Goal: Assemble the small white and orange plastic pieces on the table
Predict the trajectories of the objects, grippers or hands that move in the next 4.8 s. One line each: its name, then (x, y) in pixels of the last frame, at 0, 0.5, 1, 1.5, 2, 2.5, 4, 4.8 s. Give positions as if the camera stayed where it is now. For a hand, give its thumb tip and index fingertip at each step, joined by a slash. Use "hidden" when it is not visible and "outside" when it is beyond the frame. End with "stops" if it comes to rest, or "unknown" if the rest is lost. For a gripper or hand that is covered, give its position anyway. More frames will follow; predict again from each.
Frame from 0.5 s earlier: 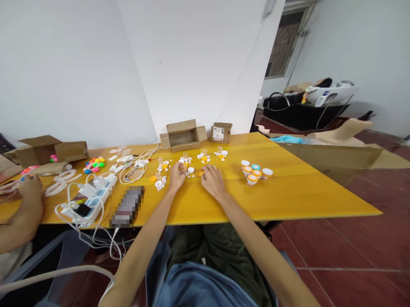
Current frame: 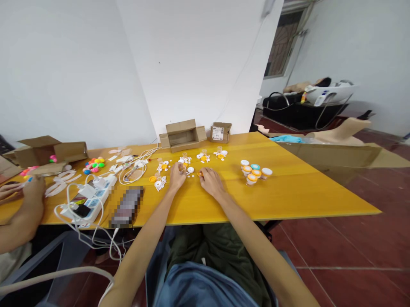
left hand: (183, 171)/(183, 167) (188, 174)/(184, 166) (187, 176)/(186, 166) (190, 176)/(186, 165) (191, 175)/(185, 166) (192, 176)/(185, 165) (195, 175)/(196, 175) (194, 176)/(196, 176)

